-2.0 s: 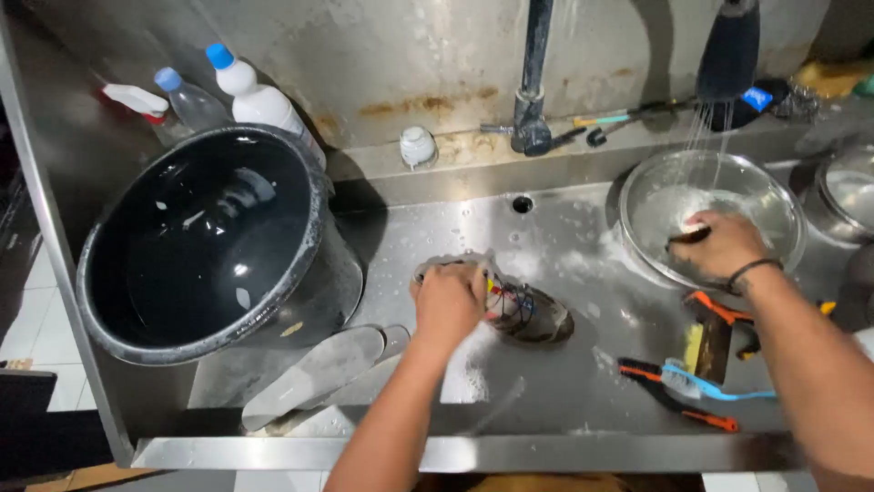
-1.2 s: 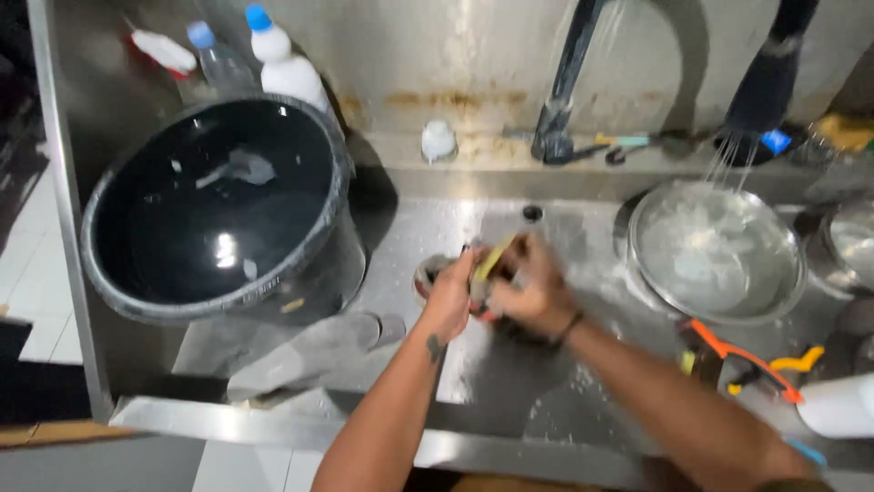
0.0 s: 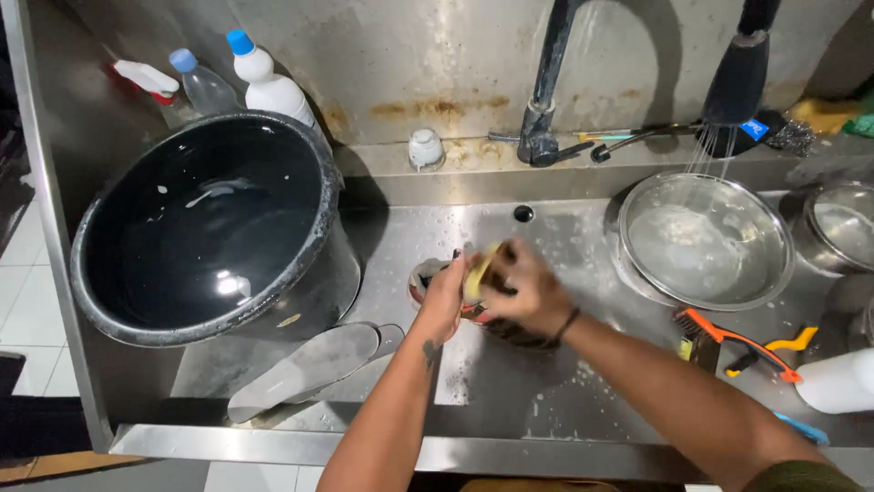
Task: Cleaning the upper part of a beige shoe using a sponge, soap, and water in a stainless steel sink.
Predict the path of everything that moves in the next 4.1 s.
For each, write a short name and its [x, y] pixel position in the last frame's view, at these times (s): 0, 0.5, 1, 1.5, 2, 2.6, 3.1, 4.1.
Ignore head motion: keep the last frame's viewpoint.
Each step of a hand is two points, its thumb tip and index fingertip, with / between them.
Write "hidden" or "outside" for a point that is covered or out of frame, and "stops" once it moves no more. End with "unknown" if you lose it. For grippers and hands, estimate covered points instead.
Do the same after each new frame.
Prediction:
beige and red sneaker: [483, 299] [494, 303] [474, 294] [481, 289] [475, 289] [470, 284] [472, 284] [480, 309]
wooden scrub brush with yellow bristles: [488, 272] [659, 220] [488, 293] [522, 269] [498, 274] [492, 274] [500, 266] [530, 274]
left hand: [463, 247]/[486, 256] [478, 285]/[476, 250] [461, 276]/[457, 296] [457, 271]/[460, 287] [454, 278]/[467, 276] [455, 273]/[467, 266] [456, 270]/[470, 266] [474, 304]/[472, 314]
right hand: [480, 281]/[482, 279] [642, 231]/[666, 204] [478, 327]/[486, 292] [496, 279]/[523, 260] [488, 285]/[493, 259] [482, 282]/[491, 266] [486, 279]/[496, 268] [517, 294]/[534, 268]

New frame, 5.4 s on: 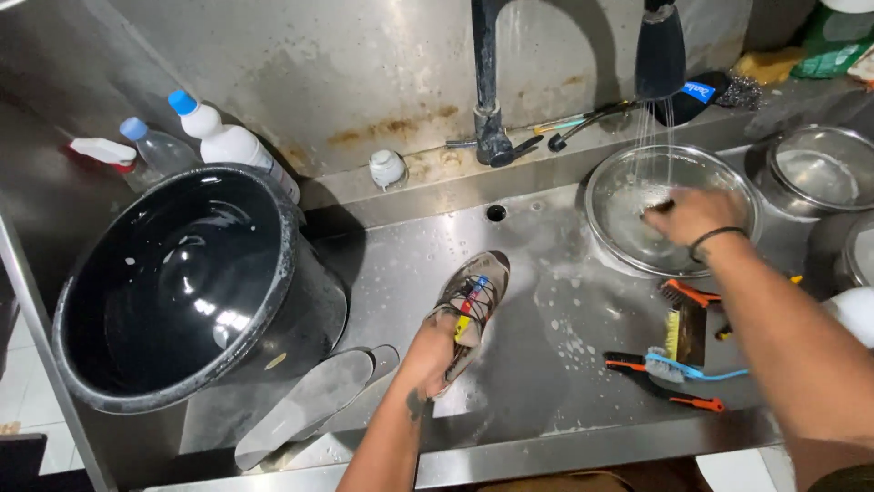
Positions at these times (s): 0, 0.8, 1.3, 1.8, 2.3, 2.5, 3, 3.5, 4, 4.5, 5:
wooden scrub brush with yellow bristles: [660, 209] [529, 253] [518, 269] [536, 261] [503, 291] [609, 194] [485, 309] [521, 236] [662, 217] [494, 346] [489, 312]
left hand: [448, 319]/[467, 322] [483, 349]/[484, 334] [477, 345]/[484, 344] [481, 336]/[479, 345] [488, 335]/[478, 343] [480, 349]/[478, 339] [485, 348]/[482, 344] [488, 348]/[476, 354] [436, 323]/[432, 311] [454, 280]/[436, 277] [452, 281]/[435, 283]
right hand: [641, 212]/[671, 193] [514, 271]/[514, 244] [508, 291]/[509, 268] [527, 278]/[540, 248] [493, 298]/[505, 289] [585, 205]/[599, 199] [484, 331]/[482, 307] [504, 251]/[509, 232] [652, 240]/[665, 193] [498, 380]/[476, 339] [482, 336]/[483, 309]

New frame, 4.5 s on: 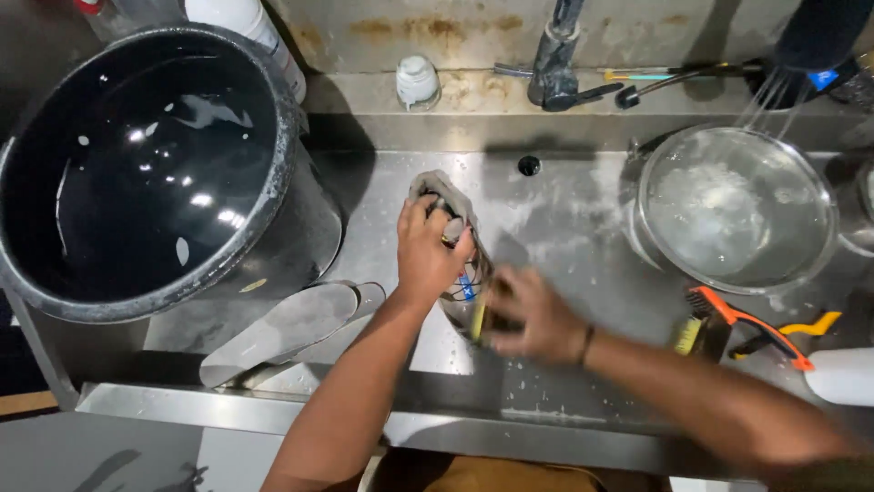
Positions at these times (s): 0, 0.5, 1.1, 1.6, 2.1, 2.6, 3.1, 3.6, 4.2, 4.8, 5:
beige and red sneaker: [457, 260] [457, 257] [468, 265] [466, 269] [463, 260] [465, 257] [465, 261] [476, 256] [489, 256] [478, 256] [475, 249]
wooden scrub brush with yellow bristles: [492, 309] [496, 273] [498, 265] [513, 265] [692, 216] [494, 277] [511, 246] [637, 200] [566, 222] [553, 212] [508, 316]
left hand: [466, 229]/[447, 222] [463, 229]/[444, 227] [467, 229]/[447, 229] [464, 232]/[444, 231] [476, 258]/[441, 214] [454, 253]/[442, 212] [452, 255]/[438, 212] [478, 254]/[440, 215] [473, 281]/[485, 233] [480, 269]/[466, 237] [478, 254]/[457, 234]
right hand: [487, 344]/[475, 298] [482, 297]/[490, 268] [488, 289]/[496, 261] [503, 282]/[507, 249] [672, 218]/[702, 192] [479, 301]/[489, 271] [498, 272]/[502, 239] [600, 223]/[634, 199] [548, 242]/[581, 185] [535, 240]/[568, 187] [505, 342]/[500, 289]

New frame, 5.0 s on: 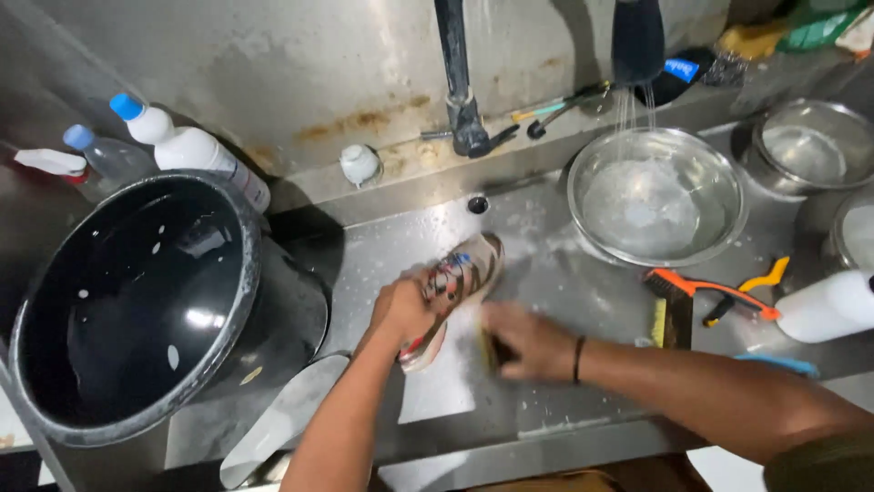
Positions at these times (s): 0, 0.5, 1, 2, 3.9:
beige and red sneaker: [448, 291] [455, 287] [448, 331] [460, 322] [454, 328]
wooden scrub brush with yellow bristles: [494, 344] [457, 212] [415, 245] [503, 276] [480, 274]
left hand: [450, 294]/[429, 282] [468, 312]/[443, 304] [413, 317]/[388, 285] [437, 382]/[409, 365] [440, 398]/[415, 381]
right hand: [499, 370]/[480, 321] [451, 233]/[473, 172] [415, 260]/[420, 212] [484, 300]/[490, 279] [462, 293]/[474, 281]

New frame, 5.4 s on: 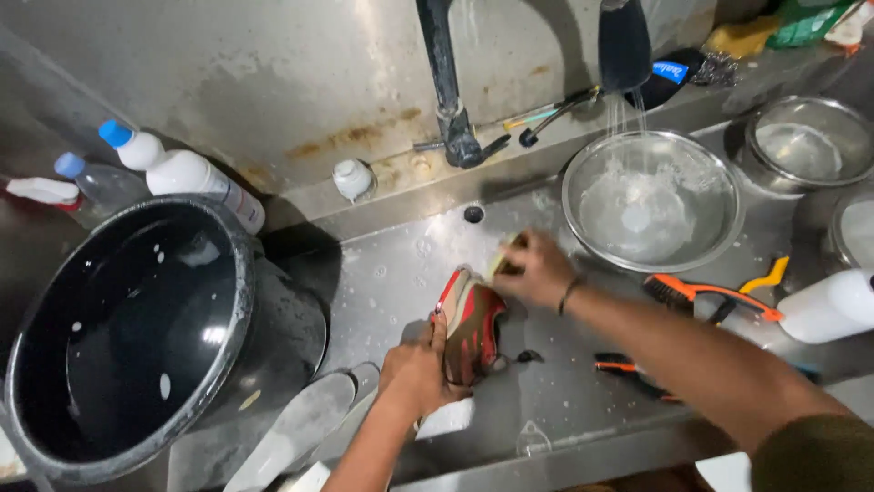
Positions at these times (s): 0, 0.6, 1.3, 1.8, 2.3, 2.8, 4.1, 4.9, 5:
beige and red sneaker: [467, 328] [463, 331] [453, 321] [450, 320] [453, 326] [447, 331] [456, 304] [442, 327] [448, 343]
wooden scrub brush with yellow bristles: [507, 260] [640, 228] [497, 281] [477, 330] [499, 275] [607, 227] [487, 253] [502, 299] [514, 308]
left hand: [472, 393]/[438, 316] [476, 399]/[433, 315] [451, 381]/[427, 313] [447, 384]/[430, 316] [450, 385]/[426, 312] [482, 315]/[455, 262] [457, 320]/[440, 278] [437, 346]/[420, 295] [435, 366]/[424, 315]
right hand: [489, 291]/[498, 261] [612, 242]/[632, 208] [487, 310]/[489, 280] [477, 345]/[473, 305] [488, 303]/[495, 281] [575, 252]/[601, 224] [487, 265]/[484, 241] [485, 299]/[484, 280] [501, 310]/[503, 282]

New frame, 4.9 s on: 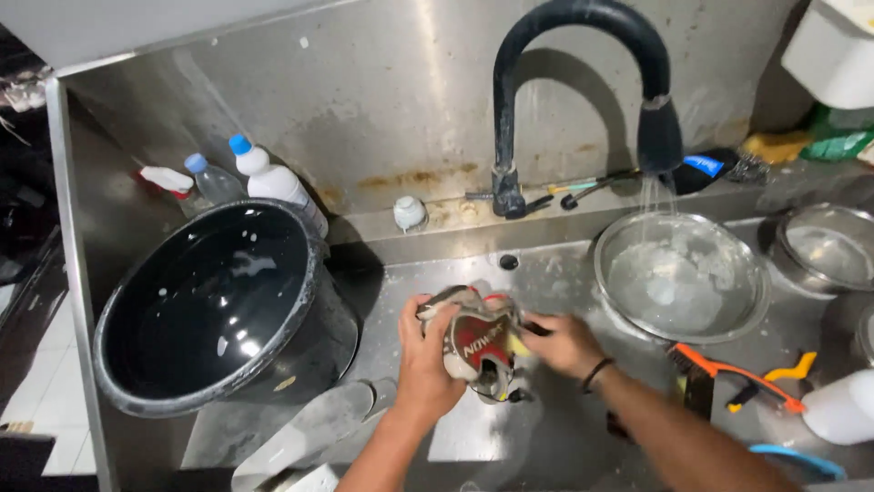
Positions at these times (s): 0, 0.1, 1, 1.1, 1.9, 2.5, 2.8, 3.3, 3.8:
beige and red sneaker: [472, 342] [476, 357] [450, 357] [457, 357] [452, 361] [456, 348] [456, 342] [460, 350] [464, 338]
wooden scrub brush with yellow bristles: [529, 332] [538, 343] [475, 346] [516, 322] [638, 276] [503, 332] [484, 348] [507, 328] [570, 343]
left hand: [465, 360]/[459, 308] [460, 378]/[459, 326] [446, 404]/[409, 339] [445, 403]/[399, 343] [433, 405]/[402, 345] [444, 385]/[412, 326] [442, 402]/[425, 330] [454, 407]/[420, 339] [454, 396]/[413, 335]
right hand: [513, 328]/[514, 313] [526, 342]/[532, 318] [473, 365]/[476, 339] [496, 341]/[503, 328] [605, 302]/[620, 287] [492, 342]/[495, 319] [475, 369]/[481, 348] [500, 355]/[508, 323] [554, 358]/[569, 332]

